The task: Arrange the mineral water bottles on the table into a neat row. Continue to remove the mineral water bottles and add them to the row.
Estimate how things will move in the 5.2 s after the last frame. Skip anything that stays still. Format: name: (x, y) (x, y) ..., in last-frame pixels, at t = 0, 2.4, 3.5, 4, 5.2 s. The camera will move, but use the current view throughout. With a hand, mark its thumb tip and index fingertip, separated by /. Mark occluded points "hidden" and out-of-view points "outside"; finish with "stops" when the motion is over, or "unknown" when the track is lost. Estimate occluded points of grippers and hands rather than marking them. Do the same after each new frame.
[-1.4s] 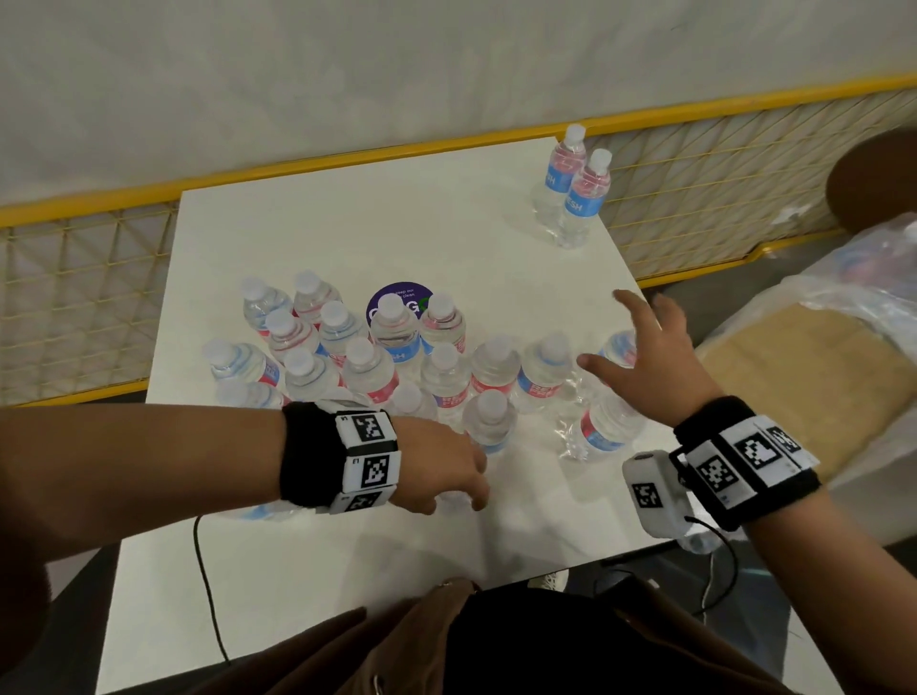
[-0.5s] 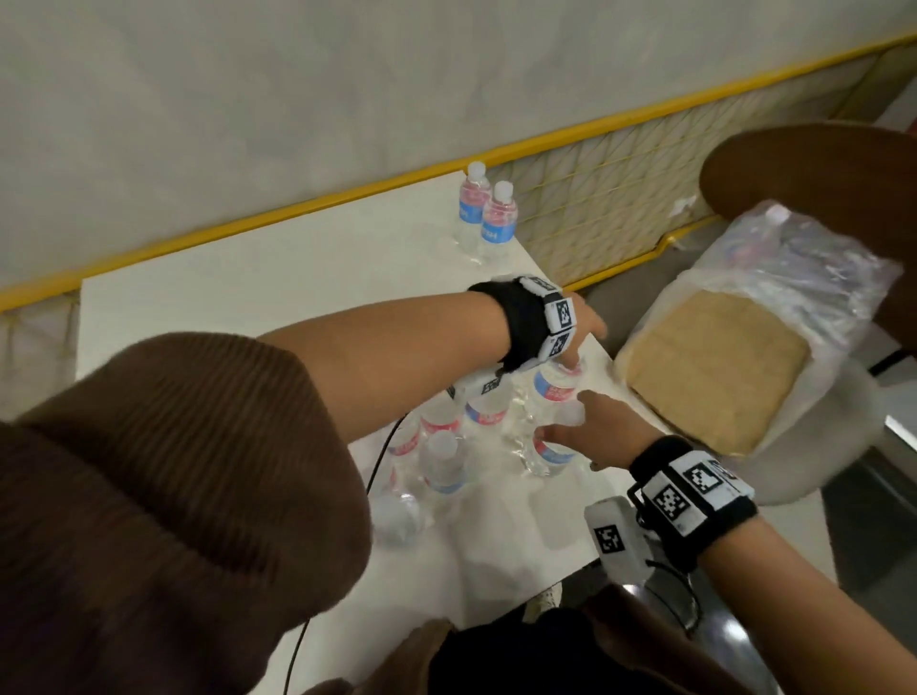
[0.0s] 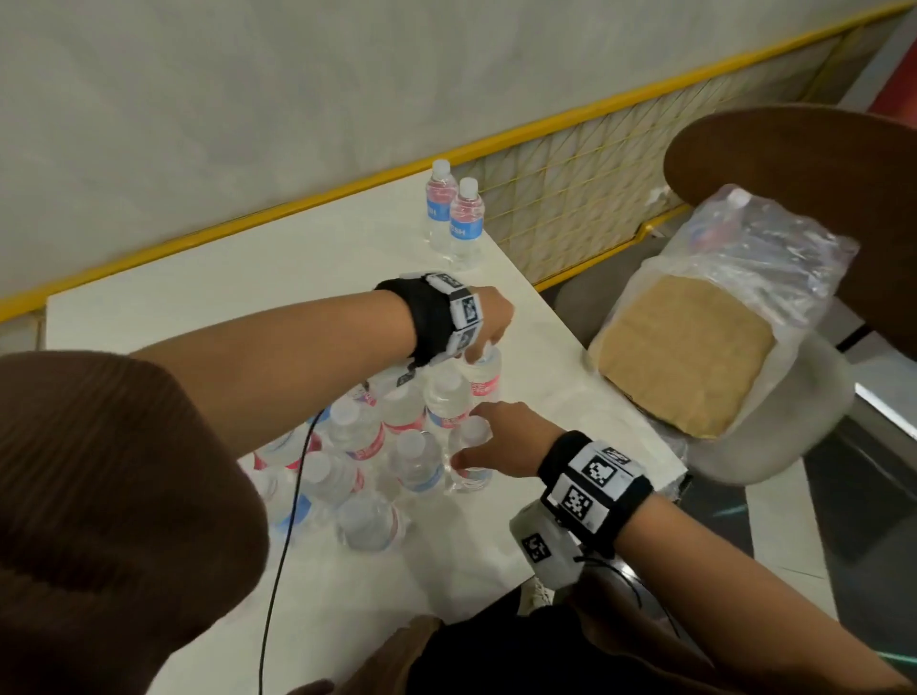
small water bottle: (483, 371) hidden (486, 353) (486, 353) (438, 336)
small water bottle: (715, 224) hidden (513, 351) (520, 340) (498, 252)
clear plastic wrap with cardboard base: (712, 318) (755, 276) (672, 209) stops
left hand: (466, 352)/(478, 344) (684, 296)/(684, 286) (524, 347)/(530, 322) (522, 347)/(527, 300) (444, 310)/(436, 302)
right hand: (453, 459)/(464, 423) (657, 329)/(652, 311) (579, 422)/(567, 389) (622, 380)/(608, 360) (519, 225)/(494, 223)

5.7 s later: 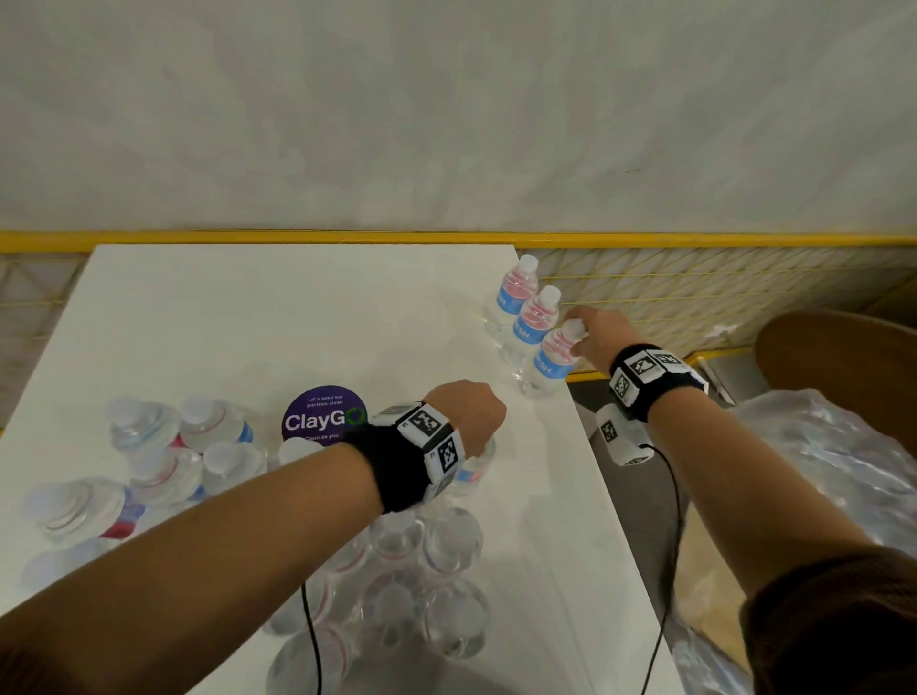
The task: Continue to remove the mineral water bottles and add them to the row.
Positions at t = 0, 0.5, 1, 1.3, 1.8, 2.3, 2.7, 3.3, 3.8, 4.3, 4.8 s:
small water bottle: (470, 464) (469, 466) (468, 467) (469, 461) (517, 449) (569, 411) (566, 393) stops
small water bottle: (450, 540) (450, 540) (450, 540) (450, 540) (450, 540) (450, 540) (450, 540) (450, 540) (492, 520) (577, 449) (585, 433)
small water bottle: hidden hidden hidden hidden (353, 482) (383, 463) (383, 462) (383, 461) (419, 472) (439, 462) (441, 462)
left hand: (482, 432)/(484, 411) (481, 436)/(477, 417) (484, 440)/(479, 419) (467, 445)/(464, 401) (383, 493)/(398, 444) (390, 468)/(408, 437) (390, 463)/(408, 435) (394, 467)/(408, 435) (435, 488)/(447, 452) (457, 468)/(465, 438) (458, 468)/(466, 438)
right hand: (574, 351)/(567, 318) (569, 341)/(555, 314) (567, 343)/(561, 315) (493, 396)/(490, 368) (529, 442)/(521, 412) (561, 420)/(591, 386) (563, 409)/(588, 384) (515, 440)/(531, 418) (489, 536)/(484, 489) (557, 468)/(594, 429) (567, 458)/(602, 428)

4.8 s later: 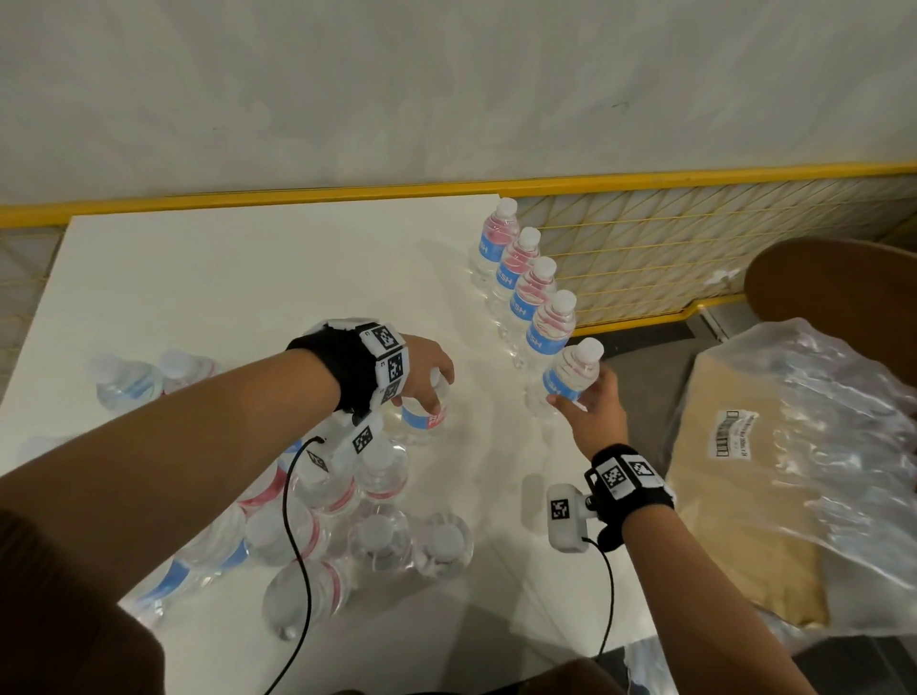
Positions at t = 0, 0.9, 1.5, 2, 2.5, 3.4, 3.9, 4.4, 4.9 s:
small water bottle: (443, 545) (443, 545) (455, 531) (585, 415) (585, 409) (584, 426) (582, 415) (580, 411) (576, 406)
small water bottle: (423, 406) (423, 404) (433, 422) (454, 423) (454, 424) (456, 420) (454, 420) (452, 423) (453, 413)
left hand: (439, 411)/(448, 383) (438, 415)/(447, 385) (454, 425)/(456, 394) (475, 429)/(478, 399) (474, 429)/(477, 398) (460, 418)/(486, 387) (463, 414)/(487, 383) (459, 416)/(485, 386) (439, 421)/(454, 366)
right hand: (550, 398)/(586, 368) (549, 398)/(585, 376) (434, 562)/(440, 493) (570, 432)/(609, 399) (565, 427)/(599, 384) (556, 449)/(590, 411) (561, 438)/(589, 405) (559, 435)/(588, 405) (532, 488)/(553, 459)

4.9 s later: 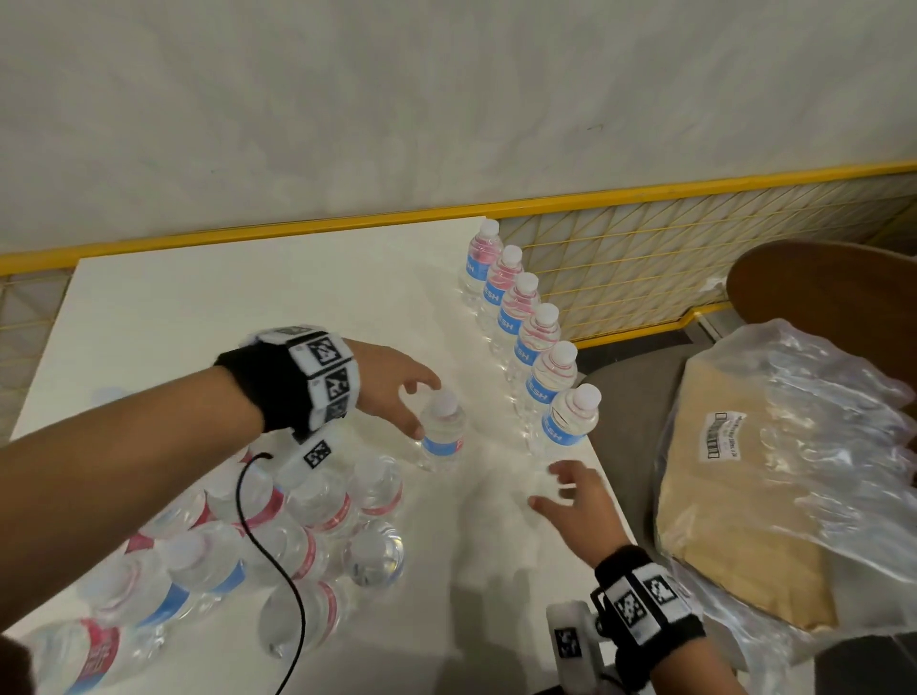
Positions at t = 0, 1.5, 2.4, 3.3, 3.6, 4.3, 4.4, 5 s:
small water bottle: (441, 427) (451, 357) (450, 365) (448, 354) stops
small water bottle: (302, 615) (302, 615) (302, 615) (302, 615) (302, 615) outside (265, 685) (428, 398)
left hand: (427, 435)/(442, 382) (489, 337)/(471, 290) (454, 370)/(463, 319) (413, 334)/(424, 296) (393, 357)/(402, 321) (296, 520)/(332, 446) (304, 504)/(346, 433) (393, 456)/(432, 394)
right hand: (526, 499)/(545, 469) (458, 448)/(468, 414) (420, 393)/(471, 365) (439, 391)/(477, 348) (448, 402)/(455, 385) outside/(246, 654) outside/(252, 639) (394, 463)/(411, 390)

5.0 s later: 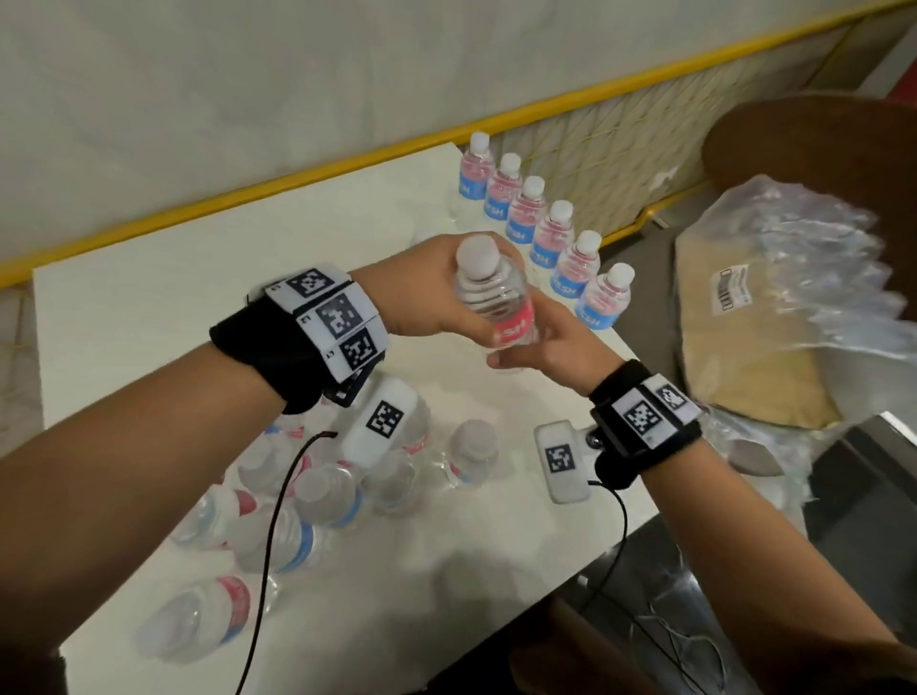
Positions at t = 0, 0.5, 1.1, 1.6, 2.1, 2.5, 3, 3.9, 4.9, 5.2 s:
small water bottle: (476, 270) (479, 266) (483, 245) (481, 247) (469, 226) (469, 221) (466, 214) (465, 213) (467, 204) (471, 208)
small water bottle: (424, 267) (424, 267) (428, 260) (434, 225) (433, 218) (432, 213) (434, 205) (442, 193) (445, 182) (445, 182)
small water bottle: (497, 297) (434, 324) (451, 291) stops
left hand: (503, 339)/(519, 278) (454, 342)/(442, 312) (446, 231)/(437, 197) (456, 201)/(425, 184) (450, 229)/(429, 193) (450, 226)/(423, 195) (445, 225)/(425, 199) (464, 233)/(426, 182) (455, 223)/(449, 180) (461, 196)/(480, 169)
right hand: (486, 359)/(481, 292) (456, 300)/(491, 256) (482, 313)/(488, 301) (465, 276)/(490, 254) (475, 261)/(484, 251) (459, 256)/(482, 247) (456, 251)/(479, 234) (464, 251)/(485, 234) (485, 274)/(490, 264) (447, 278)/(455, 242)

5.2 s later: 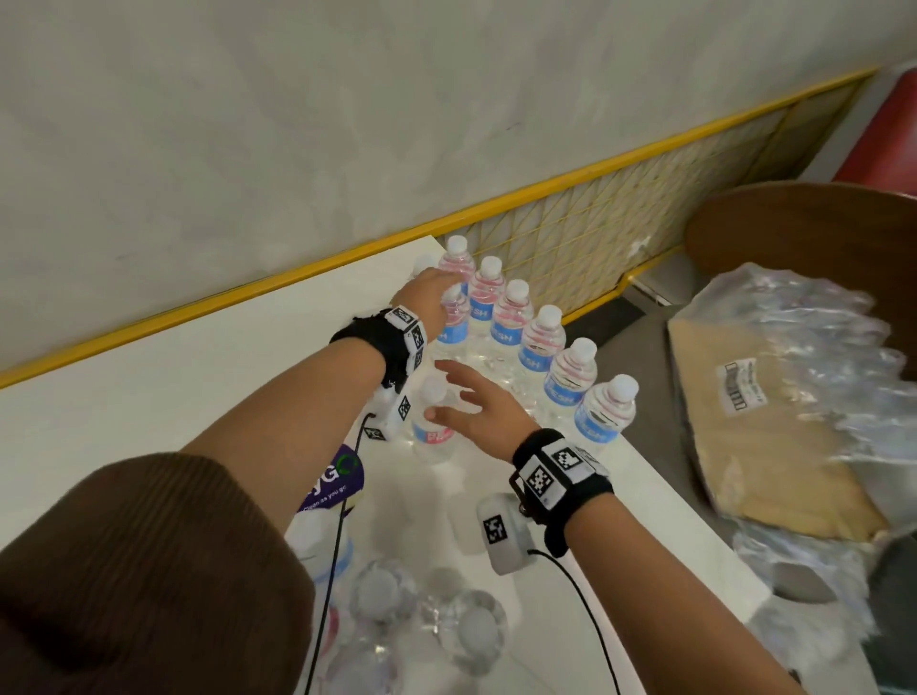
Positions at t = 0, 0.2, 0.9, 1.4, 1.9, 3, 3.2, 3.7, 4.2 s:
small water bottle: (433, 416) (434, 410) (448, 422) (448, 422) (453, 425) (472, 374) (467, 371) stops
small water bottle: (471, 631) (471, 631) (471, 631) (471, 631) (480, 604) (518, 402) (517, 394) (507, 389) (508, 396)
left hand: (440, 307)/(459, 276) (442, 296)/(459, 276) (458, 368)/(450, 324) (445, 530)/(445, 466) (469, 479)/(456, 400) (480, 406)/(476, 347) (479, 393)/(465, 337) stops
right hand: (430, 407)/(436, 362) (421, 410)/(427, 370) (471, 417)/(490, 380) (440, 624)/(461, 565) (476, 645)/(484, 573) (513, 422)/(535, 380) (513, 414)/(531, 366) (484, 403)/(521, 363) (477, 413)/(524, 373)

